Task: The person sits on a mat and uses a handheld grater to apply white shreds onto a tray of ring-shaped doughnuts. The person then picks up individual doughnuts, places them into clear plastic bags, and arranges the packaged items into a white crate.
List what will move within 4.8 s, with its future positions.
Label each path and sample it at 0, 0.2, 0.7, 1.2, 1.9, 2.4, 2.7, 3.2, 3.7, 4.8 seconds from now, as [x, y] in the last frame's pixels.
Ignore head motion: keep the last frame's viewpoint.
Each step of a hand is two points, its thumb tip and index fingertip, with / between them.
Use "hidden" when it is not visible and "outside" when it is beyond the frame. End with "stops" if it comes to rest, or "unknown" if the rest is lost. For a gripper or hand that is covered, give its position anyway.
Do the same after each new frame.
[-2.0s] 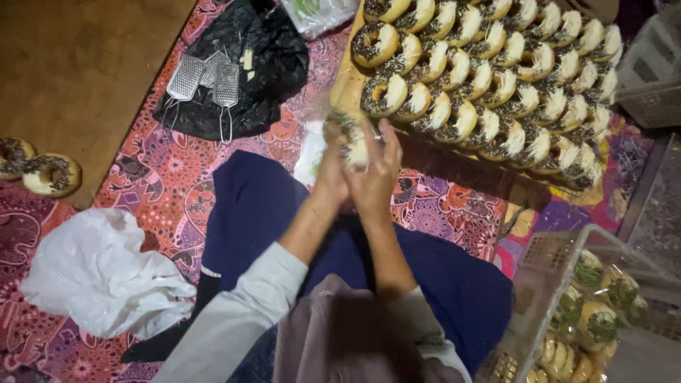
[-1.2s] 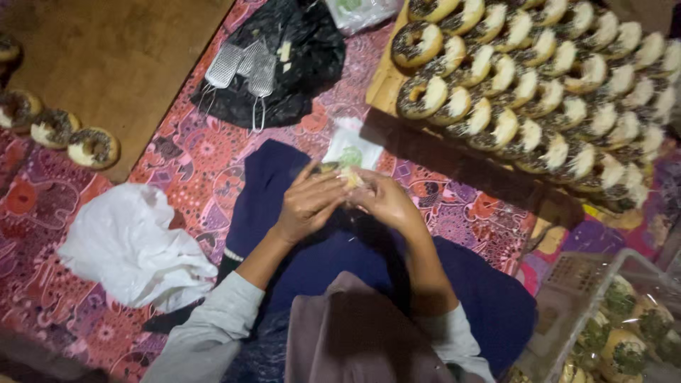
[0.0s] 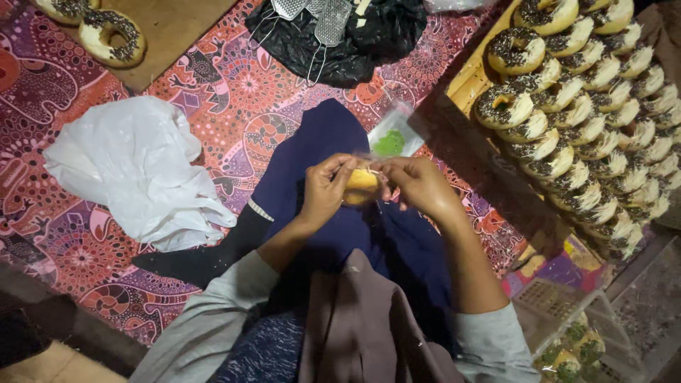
ring doughnut with chocolate sprinkles and white shreds: [361, 184] [360, 186] [359, 202] [387, 188] [397, 211] [390, 203] [378, 190] [440, 208] [451, 216] [451, 216]
ring doughnut with chocolate sprinkles and white shreds: [504, 106] [504, 106] [504, 106] [504, 106] [504, 106] [504, 106] [504, 106] [504, 106] [504, 106] [517, 159]
clear plastic bag with green logo: [362, 179] [361, 179] [359, 195] [388, 186] [399, 207] [391, 201] [378, 191] [439, 208] [454, 215] [454, 215]
clear plastic bag with green logo: hidden hidden hidden hidden [456, 166] [456, 166] [456, 166] [414, 161] [464, 166] [461, 107]
left hand: [353, 161]/[362, 161] [351, 160]/[361, 161] [354, 166]/[362, 161] [367, 183]/[372, 173] [375, 192]/[381, 183] [361, 178]/[363, 180] [346, 189]/[343, 200] [394, 136]/[401, 129] [420, 147]/[427, 119] [408, 78]/[433, 84]
right hand: [389, 170]/[374, 170] [385, 171]/[383, 160] [374, 188]/[361, 162] [388, 224]/[404, 192] [402, 212]/[408, 191] [407, 182]/[393, 179] [385, 192]/[388, 206] [447, 207]/[450, 204] [446, 169]/[445, 161] [493, 171]/[532, 148]

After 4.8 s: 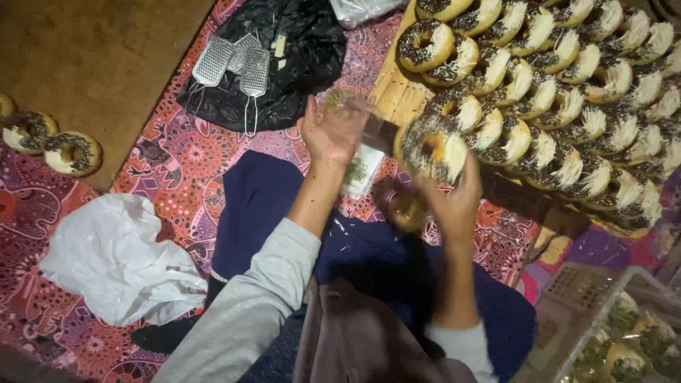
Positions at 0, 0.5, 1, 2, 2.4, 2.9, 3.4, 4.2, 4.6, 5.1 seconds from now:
ring doughnut with chocolate sprinkles and white shreds: [406, 210] [406, 210] [406, 210] [406, 210] [406, 210] [406, 210] [406, 210] [411, 206] [473, 217] [645, 331]
ring doughnut with chocolate sprinkles and white shreds: [431, 149] [393, 152] [373, 161] [291, 249] [297, 235] [287, 259] [303, 238] [415, 212] [478, 235] [657, 341]
clear plastic bag with green logo: [406, 210] [406, 210] [406, 210] [406, 210] [406, 210] [406, 210] [406, 210] [412, 206] [475, 218] [647, 331]
clear plastic bag with green logo: [345, 115] [389, 133] [372, 172] [270, 257] [289, 240] [280, 265] [355, 264] [422, 214] [508, 242] [673, 344]
left hand: [312, 94]/[336, 93] [377, 126]/[400, 122] [379, 226]/[383, 203] [275, 220]/[279, 215] [263, 210]/[268, 193] [278, 244]/[265, 225] [249, 233]/[252, 240] [402, 202]/[399, 207] [474, 234]/[468, 211] [499, 264]/[519, 252]
right hand: [410, 168]/[451, 131] [384, 172]/[416, 137] [386, 174]/[392, 148] [347, 202]/[350, 190] [319, 236]/[313, 209] [354, 218]/[333, 224] [320, 224]/[316, 224] [413, 202]/[423, 189] [508, 222]/[517, 214] [574, 299]/[582, 295]

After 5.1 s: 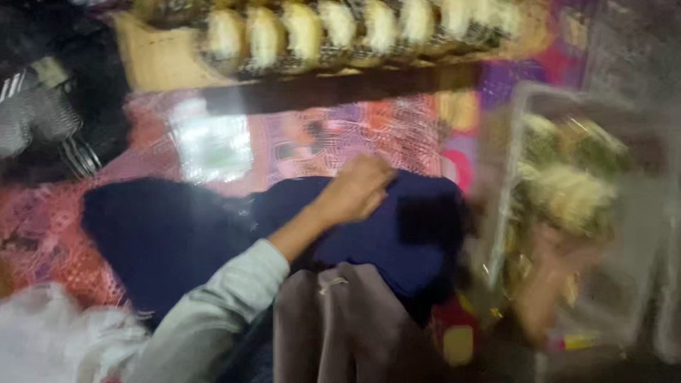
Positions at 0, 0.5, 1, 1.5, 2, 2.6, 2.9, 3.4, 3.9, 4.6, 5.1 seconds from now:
ring doughnut with chocolate sprinkles and white shreds: [218, 40] [218, 40] [218, 40] [218, 40] [243, 63] [173, 131] [211, 161] [214, 122] [244, 118] [223, 139] [191, 152]
clear plastic bag with green logo: [213, 146] [246, 135] [170, 135] [76, 131] [106, 109] [79, 107] [125, 117] [23, 122] [97, 143] [126, 166] [90, 193]
left hand: [381, 196]/[391, 176] [234, 113]/[233, 107] [222, 136]/[195, 97] [194, 122]/[180, 86] [140, 83]/[163, 71] [134, 89]/[154, 64] [162, 90]/[164, 78] [225, 122]/[233, 95] [258, 170]/[250, 162] [259, 145]/[266, 131] [251, 210]/[228, 185]
right hand: [494, 194]/[503, 186] [549, 195]/[563, 186] [245, 137]/[244, 127] [211, 143]/[200, 108] [259, 93]/[275, 29] [205, 154]/[212, 105] [231, 177]/[257, 131] [229, 139]/[253, 96] [266, 136]/[289, 95] [240, 158]/[259, 119] [235, 168]/[230, 123]

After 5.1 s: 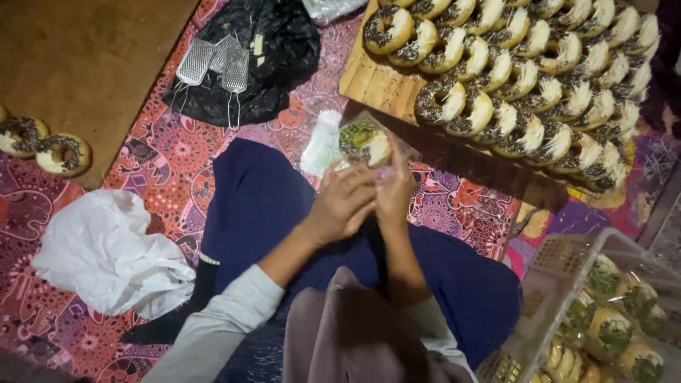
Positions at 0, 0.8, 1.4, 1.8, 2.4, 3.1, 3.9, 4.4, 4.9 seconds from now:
ring doughnut with chocolate sprinkles and white shreds: [365, 145] [275, 209] [288, 213] [288, 181] [322, 209] [657, 318] hidden hidden hidden
clear plastic bag with green logo: [365, 143] [278, 207] [290, 213] [290, 182] [320, 210] [650, 318] hidden hidden hidden
clear plastic bag with green logo: [322, 149] [322, 149] [322, 149] [322, 149] [322, 149] [356, 150] [400, 145] [421, 119] [377, 94]
left hand: [375, 209]/[372, 181] [269, 182]/[272, 179] [244, 178]/[273, 174] [258, 191]/[262, 196] [319, 216]/[310, 195] [353, 135]/[346, 132] [403, 160]/[386, 118] [402, 149]/[385, 108] [341, 78]/[364, 79]
right hand: [368, 171]/[385, 135] [274, 185]/[264, 170] [309, 203]/[297, 188] [322, 181]/[318, 186] [346, 193]/[344, 197] [680, 313]/outside [409, 160]/[410, 151] [413, 144]/[427, 108] [441, 122]/[470, 80]

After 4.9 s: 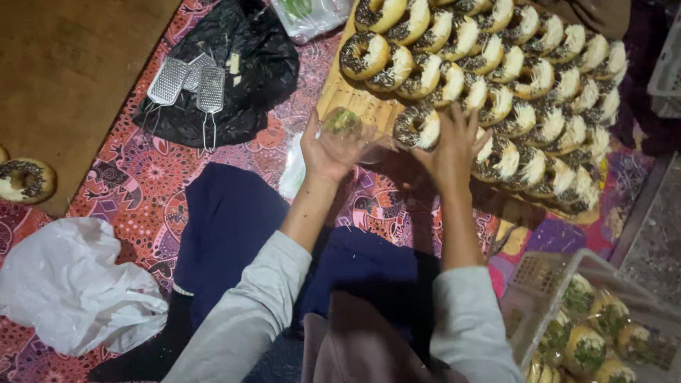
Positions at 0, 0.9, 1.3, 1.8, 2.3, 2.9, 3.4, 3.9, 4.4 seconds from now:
ring doughnut with chocolate sprinkles and white shreds: [417, 129] [367, 145] [273, 225] [264, 247] [271, 240] [284, 212] [329, 216] [367, 218] [367, 218]
clear plastic bag with green logo: [347, 132] [366, 142] [276, 222] [263, 245] [271, 236] [284, 214] [332, 215] [371, 216] [371, 216]
clear plastic bag with green logo: hidden [302, 180] [302, 180] [302, 180] [302, 180] [302, 180] [306, 178] [344, 177] [312, 139]
left hand: [312, 110]/[335, 110] [367, 198]/[358, 177] [251, 216]/[255, 209] [247, 227]/[250, 219] [231, 210]/[243, 204] [261, 228]/[259, 234] [305, 165]/[299, 165] [311, 152]/[306, 141] [296, 107]/[289, 98]
right hand: [415, 151]/[442, 111] [362, 176]/[393, 142] [284, 231]/[294, 211] [260, 222]/[249, 204] [285, 230]/[279, 214] [310, 218]/[315, 212] [357, 192]/[368, 178] [348, 196]/[353, 178] [334, 135]/[329, 117]

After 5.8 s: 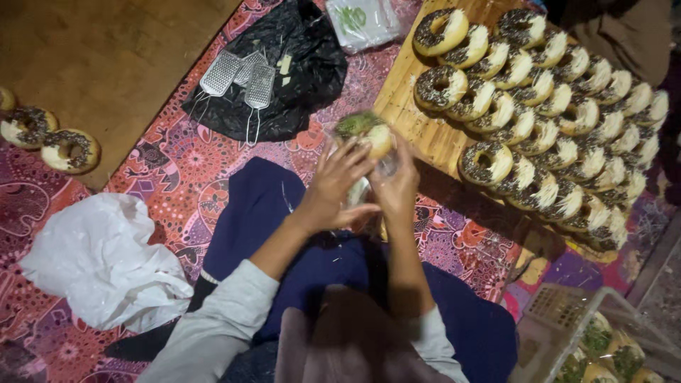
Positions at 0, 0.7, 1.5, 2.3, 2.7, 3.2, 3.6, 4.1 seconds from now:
ring doughnut with chocolate sprinkles and white shreds: [363, 136] [305, 218] [309, 190] [404, 209] [425, 204] [425, 204] [425, 204] hidden
ring doughnut with chocolate sprinkles and white shreds: [441, 88] [441, 88] [441, 88] [441, 88] [441, 88] [441, 88] [448, 93] [393, 132]
clear plastic bag with green logo: [362, 140] [304, 212] [309, 189] [404, 209] [425, 204] [425, 204] [425, 204] hidden
clear plastic bag with green logo: hidden [352, 161] [352, 161] [362, 172] [379, 164] [389, 127] [368, 104] [392, 116]
left hand: [369, 203]/[367, 166] [296, 202]/[301, 196] [289, 202]/[287, 209] [354, 162]/[358, 159] [362, 148]/[357, 119] [381, 124]/[385, 107] [338, 86]/[360, 83] [359, 100]/[391, 87]
right hand: [365, 159]/[388, 126] [316, 183]/[318, 170] [344, 191]/[346, 202] [404, 190]/[433, 179] [390, 173]/[397, 161] [382, 161]/[381, 141] [437, 113]/[473, 77] [384, 153]/[422, 113]

